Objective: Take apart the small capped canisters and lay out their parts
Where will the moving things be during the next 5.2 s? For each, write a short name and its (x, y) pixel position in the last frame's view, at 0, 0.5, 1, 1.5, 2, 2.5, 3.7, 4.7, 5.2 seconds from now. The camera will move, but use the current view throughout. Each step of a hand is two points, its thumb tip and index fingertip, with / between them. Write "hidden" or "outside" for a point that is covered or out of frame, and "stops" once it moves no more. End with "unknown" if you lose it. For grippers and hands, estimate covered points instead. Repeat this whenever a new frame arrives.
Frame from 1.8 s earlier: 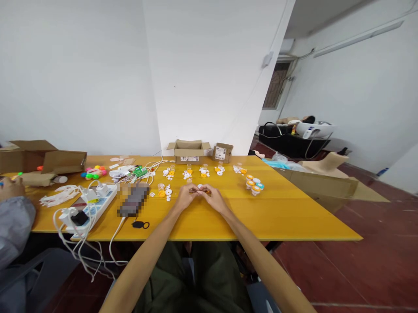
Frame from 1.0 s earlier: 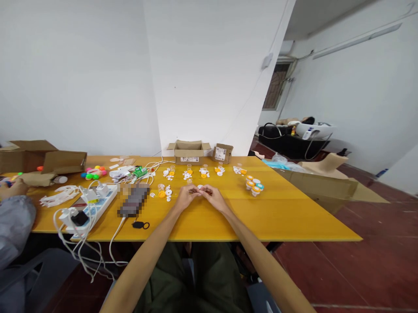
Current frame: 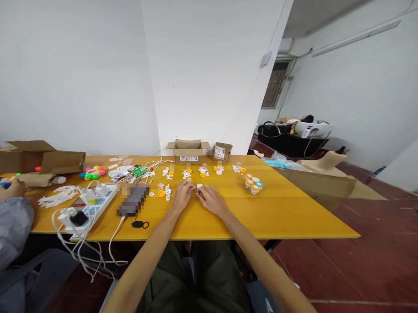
clear canister with loose white and orange parts: (198, 188) (198, 189) (198, 189) (195, 190) (192, 190) (189, 189) hidden hidden hidden
left hand: (193, 187)/(196, 191) (189, 186)/(195, 188) (191, 184)/(191, 179) (189, 180)/(191, 179) (184, 176)/(190, 175) (180, 175)/(186, 172) (189, 179)/(193, 179) (213, 182)/(214, 182) unknown
right hand: (198, 194)/(195, 196) (204, 187)/(199, 189) (202, 186)/(201, 185) (193, 185)/(191, 181) (192, 189)/(187, 183) (191, 193)/(186, 185) (211, 185)/(208, 186) (225, 177)/(223, 176) unknown

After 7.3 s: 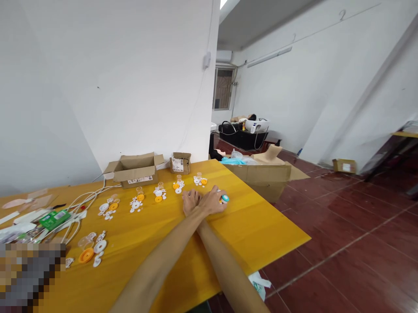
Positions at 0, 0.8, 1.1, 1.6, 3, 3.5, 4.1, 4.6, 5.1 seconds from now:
bunch of small capped canisters: (221, 200) (182, 230) (178, 240) (177, 241) (179, 240) (179, 237) (177, 233) (177, 233) (175, 229)
left hand: (207, 201)/(206, 204) (184, 235)/(188, 232) (179, 245)/(183, 240) (181, 247)/(183, 236) (183, 245)/(184, 236) (183, 244)/(185, 230) (181, 240)/(183, 222) (180, 240)/(182, 218) (169, 234)/(172, 213)
right hand: (204, 194)/(203, 196) (210, 191)/(208, 192) (211, 182)/(211, 183) (210, 179)/(209, 179) (191, 178)/(191, 176) (188, 193)/(187, 193) (175, 229)/(171, 222) (174, 226)/(172, 216) (168, 229)/(166, 226)

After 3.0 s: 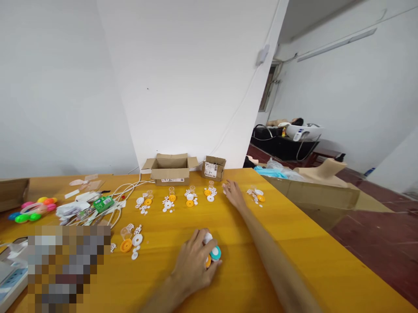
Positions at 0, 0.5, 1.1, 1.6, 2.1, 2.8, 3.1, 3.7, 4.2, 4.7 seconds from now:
bunch of small capped canisters: (211, 252) (211, 250) (210, 251) (210, 253) (208, 249) (212, 242) (211, 240) (200, 251) (199, 249) (199, 240)
left hand: (216, 259)/(217, 249) (216, 258)/(218, 242) (214, 253)/(217, 233) (213, 253)/(217, 229) (200, 242)/(205, 220) (198, 245)/(211, 224) (198, 246)/(210, 225) (196, 249)/(202, 216) (194, 248)/(201, 217) (196, 246)/(197, 217)
right hand: (223, 184)/(223, 181) (224, 202)/(220, 200) (211, 241)/(204, 230) (210, 237)/(205, 224) (202, 238)/(198, 233) (211, 227)/(209, 230) (212, 229)/(210, 230) (204, 240)/(197, 233) (202, 236)/(197, 235) (205, 234)/(200, 225)

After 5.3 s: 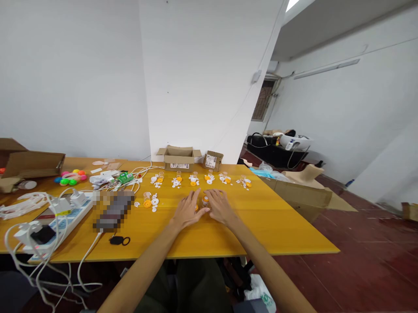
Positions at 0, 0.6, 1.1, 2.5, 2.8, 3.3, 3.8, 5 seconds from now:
bunch of small capped canisters: (204, 203) (215, 206) (210, 206) (232, 206) stops
left hand: (206, 208)/(201, 189) (195, 197)/(196, 188) (186, 203)/(194, 198) (187, 190)/(189, 189) (193, 194)/(195, 194) (190, 191)/(189, 200) (187, 189)/(186, 199) (187, 188)/(186, 199)
right hand: (207, 206)/(202, 197) (193, 212)/(190, 208) (200, 210)/(199, 199) (185, 203)/(185, 203) (190, 200)/(190, 201) (188, 200)/(189, 199) (187, 200)/(187, 201) (185, 203)/(186, 200)

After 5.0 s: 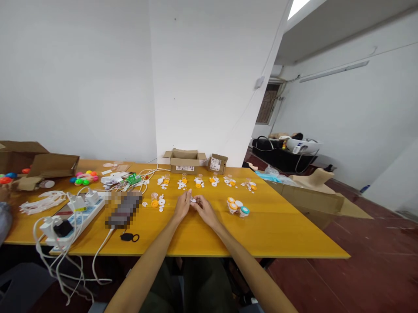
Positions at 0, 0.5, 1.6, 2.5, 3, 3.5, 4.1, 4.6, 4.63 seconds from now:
small clear canister with orange cap: (193, 202) (192, 200) (185, 196) (192, 197) stops
left hand: (192, 189)/(191, 200) (170, 184)/(177, 191) (175, 183)/(180, 191) (192, 189)/(189, 199) (192, 190)/(190, 197) (191, 189)/(191, 198) (193, 191)/(190, 201) (194, 192)/(192, 198) (194, 192)/(192, 198)
right hand: (191, 204)/(191, 201) (190, 201)/(189, 196) (186, 195)/(186, 190) (192, 195)/(191, 197) stops

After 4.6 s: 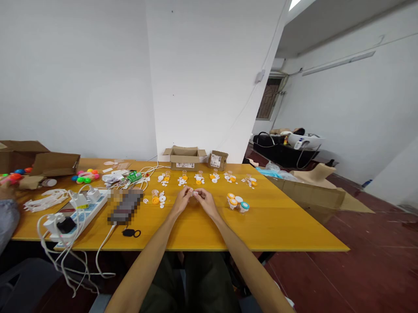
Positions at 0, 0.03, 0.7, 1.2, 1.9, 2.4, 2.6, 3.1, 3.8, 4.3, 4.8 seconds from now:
small clear canister with orange cap: (193, 194) (193, 194) (190, 200) (197, 199) stops
white plastic canister insert: (195, 192) (195, 192) (201, 192) (204, 190) (202, 191) (197, 192) (195, 191) (195, 191) (198, 193) (198, 193) (201, 191)
left hand: (194, 188)/(192, 195) (195, 189)/(192, 195) (194, 189)/(191, 195) (201, 203)/(196, 196) (201, 203)/(200, 196) (197, 193)/(198, 193) (195, 190)/(196, 191) (197, 192)/(196, 190) (201, 195)/(201, 192) (200, 195)/(201, 192) (190, 197)/(193, 198)
right hand: (193, 193)/(192, 194) (193, 193)/(192, 194) (196, 191)/(196, 193) (201, 189)/(202, 192) (201, 192)/(200, 193) (197, 194)/(195, 196) (195, 193)/(192, 194) (197, 191)/(194, 193) (199, 190)/(196, 198) (199, 189)/(197, 198) (201, 187)/(202, 197)

